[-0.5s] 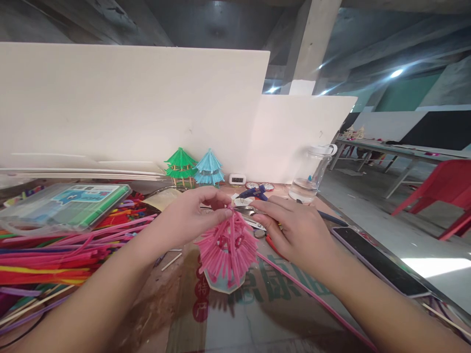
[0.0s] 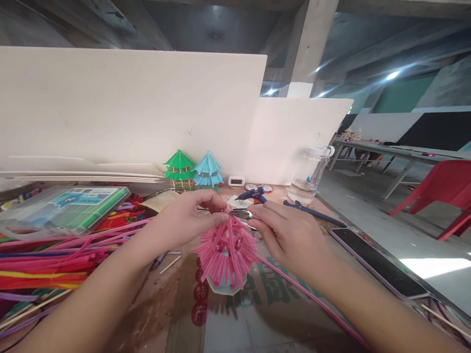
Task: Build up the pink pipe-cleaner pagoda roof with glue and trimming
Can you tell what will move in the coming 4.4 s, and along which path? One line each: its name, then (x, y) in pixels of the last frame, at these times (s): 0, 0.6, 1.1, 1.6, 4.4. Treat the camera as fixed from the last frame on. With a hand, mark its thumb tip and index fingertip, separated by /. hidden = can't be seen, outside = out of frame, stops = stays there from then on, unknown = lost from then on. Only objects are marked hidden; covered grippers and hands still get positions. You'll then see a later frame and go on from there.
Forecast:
pink pipe-cleaner pagoda: (227, 253) (227, 253) (227, 254) (227, 254) (222, 244)
left hand: (231, 214)/(226, 215) (232, 215)/(226, 215) (232, 215)/(226, 216) (232, 215)/(228, 215) (225, 202)/(224, 204)

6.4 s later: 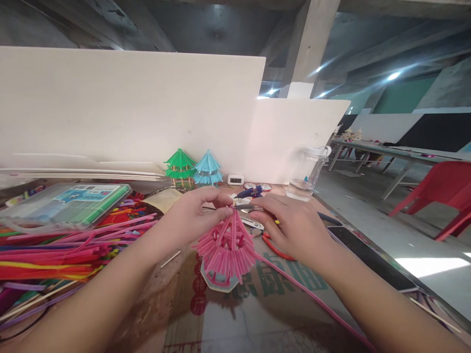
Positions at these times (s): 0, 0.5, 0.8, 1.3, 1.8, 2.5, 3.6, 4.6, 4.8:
right hand: (252, 211)/(250, 213) (252, 211)/(252, 216) (254, 211)/(252, 214) (255, 211)/(252, 214) (254, 211)/(253, 218) (255, 212)/(253, 217) (257, 211)/(254, 215) (256, 214)/(258, 223) (255, 214)/(258, 225)

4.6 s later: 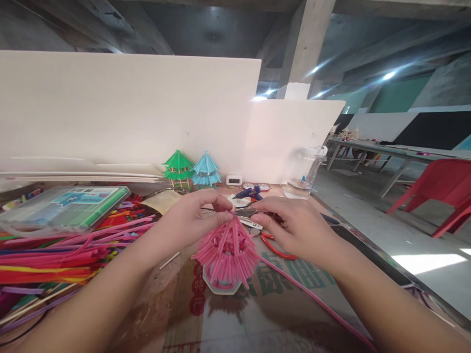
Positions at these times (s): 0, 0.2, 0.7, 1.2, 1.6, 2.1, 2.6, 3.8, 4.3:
pink pipe-cleaner pagoda: (227, 254) (227, 254) (228, 250) (228, 250) (220, 243) (221, 244) (222, 251) stops
small metal snips: (247, 212) (247, 212) (248, 206) (249, 205) (257, 194) (245, 207) (245, 211) stops
left hand: (233, 213)/(230, 216) (233, 213)/(229, 217) (227, 209)/(228, 212) (233, 212)/(229, 213) (224, 203)/(222, 207) (226, 206)/(228, 210) (234, 215)/(234, 214) (236, 216)/(232, 216) (228, 209)/(232, 208)
right hand: (253, 214)/(255, 223) (252, 215)/(255, 225) (253, 210)/(253, 216) (256, 205)/(252, 209) (259, 196)/(257, 188) (250, 211)/(241, 199) (251, 215)/(246, 209) (253, 216)/(251, 214) (253, 215)/(251, 211)

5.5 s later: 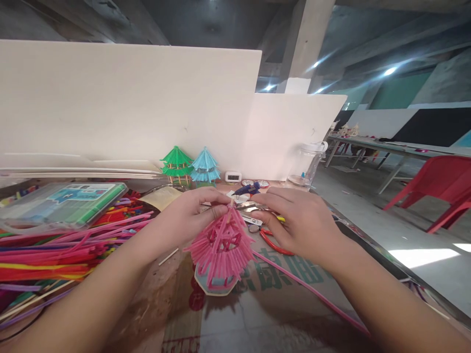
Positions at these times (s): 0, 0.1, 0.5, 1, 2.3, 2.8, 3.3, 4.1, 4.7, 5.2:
pink pipe-cleaner pagoda: (222, 250) (222, 250) (221, 251) (221, 251) (202, 224) (201, 226) (201, 230) (206, 231) stops
blue hot glue gun: (247, 189) (247, 189) (247, 189) (247, 189) (247, 189) (247, 192) (246, 188) (238, 203) (216, 206) hidden
left hand: (228, 207)/(234, 207) (229, 207)/(234, 208) (231, 208)/(235, 210) (230, 207)/(234, 208) (207, 186)/(202, 192) (204, 187)/(204, 190) (206, 188)/(207, 192) (210, 191)/(210, 194) stops
right hand: (253, 211)/(251, 208) (253, 211)/(250, 207) (251, 211)/(248, 205) (253, 209)/(249, 203) (272, 205)/(266, 199) (260, 200)/(260, 190) (256, 196)/(257, 195) (244, 217)/(247, 219) (241, 216)/(255, 219) (242, 217)/(253, 218)

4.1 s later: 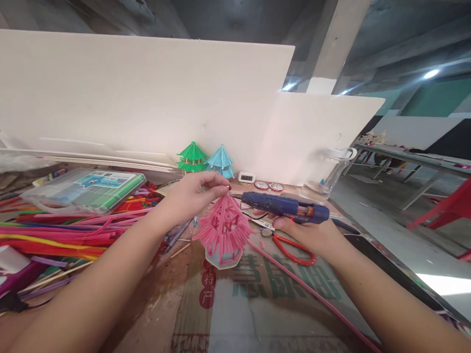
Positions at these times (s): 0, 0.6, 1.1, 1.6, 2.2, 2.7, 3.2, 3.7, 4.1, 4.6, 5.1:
right hand: (269, 219)/(267, 221) (261, 218)/(275, 221) (261, 218)/(272, 221) (261, 218)/(273, 221) (262, 218)/(272, 222) (261, 219)/(273, 221) (263, 220)/(268, 221) (276, 225)/(270, 222) (270, 226)/(272, 217) (269, 226)/(271, 217) (267, 228)/(275, 222)

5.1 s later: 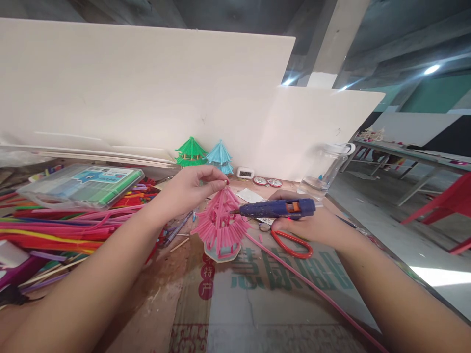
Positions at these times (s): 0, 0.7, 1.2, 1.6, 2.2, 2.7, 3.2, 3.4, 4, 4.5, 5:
blue hot glue gun: (277, 208) (279, 209) (281, 210) (277, 212) (276, 213) (278, 213) (278, 213) (280, 218) (272, 182) (261, 187) (264, 192)
long pink pipe cleaner: (310, 284) (310, 284) (310, 284) (310, 284) (310, 284) (310, 284) (310, 284) (310, 284) (310, 284) (310, 284) (328, 303)
right hand: (264, 222)/(272, 216) (263, 223)/(272, 217) (267, 224)/(271, 217) (264, 227)/(265, 210) (263, 228)/(264, 211) (264, 228)/(265, 213) (262, 229)/(265, 213) (267, 232)/(268, 218) (267, 188)/(267, 186) (259, 194)/(262, 191) (253, 248)/(258, 246)

